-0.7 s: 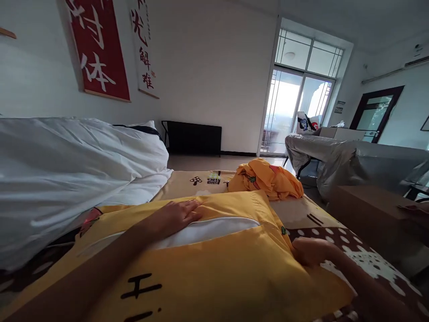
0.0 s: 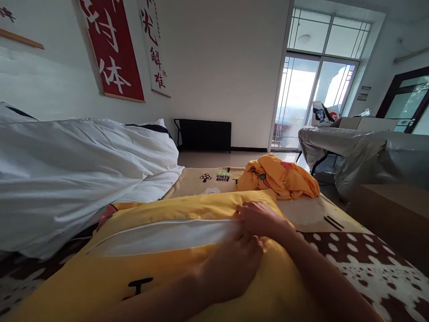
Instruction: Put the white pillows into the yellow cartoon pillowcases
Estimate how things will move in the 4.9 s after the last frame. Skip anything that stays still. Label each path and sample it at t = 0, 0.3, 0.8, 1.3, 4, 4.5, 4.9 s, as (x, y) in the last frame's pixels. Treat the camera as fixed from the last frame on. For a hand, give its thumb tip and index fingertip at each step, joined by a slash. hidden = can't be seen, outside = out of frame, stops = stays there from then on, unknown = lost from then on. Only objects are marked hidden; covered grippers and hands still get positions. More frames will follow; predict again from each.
yellow cartoon pillowcase: (171, 264) (194, 248) (206, 247) (201, 241) (196, 233) (192, 238) (192, 238)
white pillow: (168, 236) (180, 234) (192, 229) (194, 223) hidden (184, 240) (184, 240)
left hand: (257, 263)/(265, 247) (223, 254)/(218, 261) (229, 232)/(225, 242) (271, 243)/(269, 235) unknown
right hand: (245, 219)/(241, 219) (262, 219)/(253, 216) (276, 221)/(272, 228) (274, 206)/(269, 204) (277, 204)/(269, 202) (275, 208)/(265, 201) (279, 207)/(271, 203)

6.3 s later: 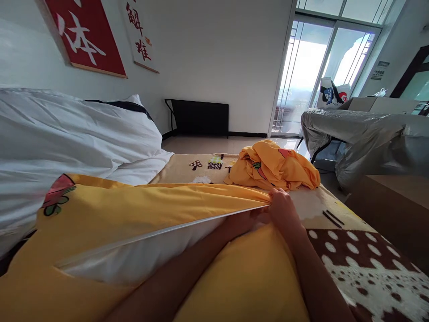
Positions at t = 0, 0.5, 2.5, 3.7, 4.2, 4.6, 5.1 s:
white pillow: (147, 253) (142, 254) (142, 258) stops
left hand: (260, 207)/(263, 202) (266, 222)/(273, 228) (255, 205)/(259, 200) (260, 208)/(264, 201) stops
right hand: (270, 206)/(266, 200) (268, 206)/(257, 197) (268, 204)/(258, 195) (267, 206)/(258, 195) (265, 207)/(256, 197) (263, 206)/(257, 192) (264, 205)/(257, 196)

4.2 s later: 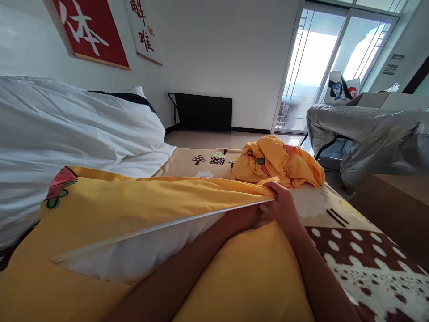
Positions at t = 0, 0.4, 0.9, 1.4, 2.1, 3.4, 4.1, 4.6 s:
left hand: (264, 207)/(268, 199) (264, 204)/(269, 198) (263, 204)/(267, 198) (264, 211)/(269, 203) (265, 210)/(269, 200) (257, 201)/(259, 195) unknown

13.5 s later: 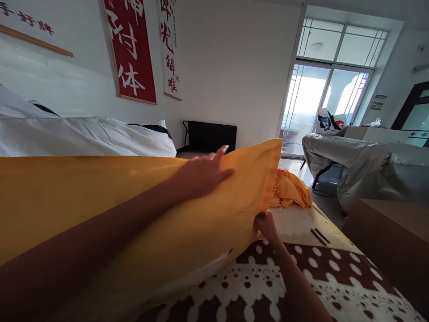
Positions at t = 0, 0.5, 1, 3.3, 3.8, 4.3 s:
yellow cartoon pillowcase: (141, 228) (135, 231) (144, 212) (145, 216) (135, 217) (126, 237)
white pillow: (178, 286) (168, 285) (182, 265) (161, 237) (173, 216) (168, 253)
left hand: (234, 170)/(227, 150) (188, 182)/(173, 189) (194, 137)/(180, 145) unknown
right hand: (254, 216)/(255, 222) (248, 234)/(241, 229) unknown

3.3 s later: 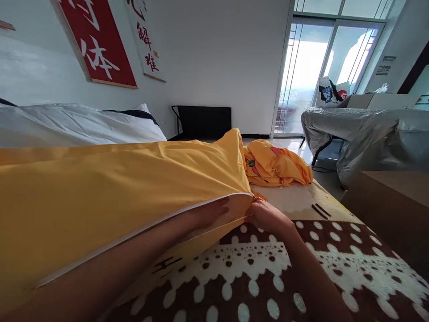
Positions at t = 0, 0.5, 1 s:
yellow cartoon pillowcase: (127, 210) (112, 213) (104, 235)
white pillow: (151, 229) (161, 207) (159, 244)
right hand: (247, 217)/(250, 223) (238, 210)/(234, 211) (255, 208)/(250, 214)

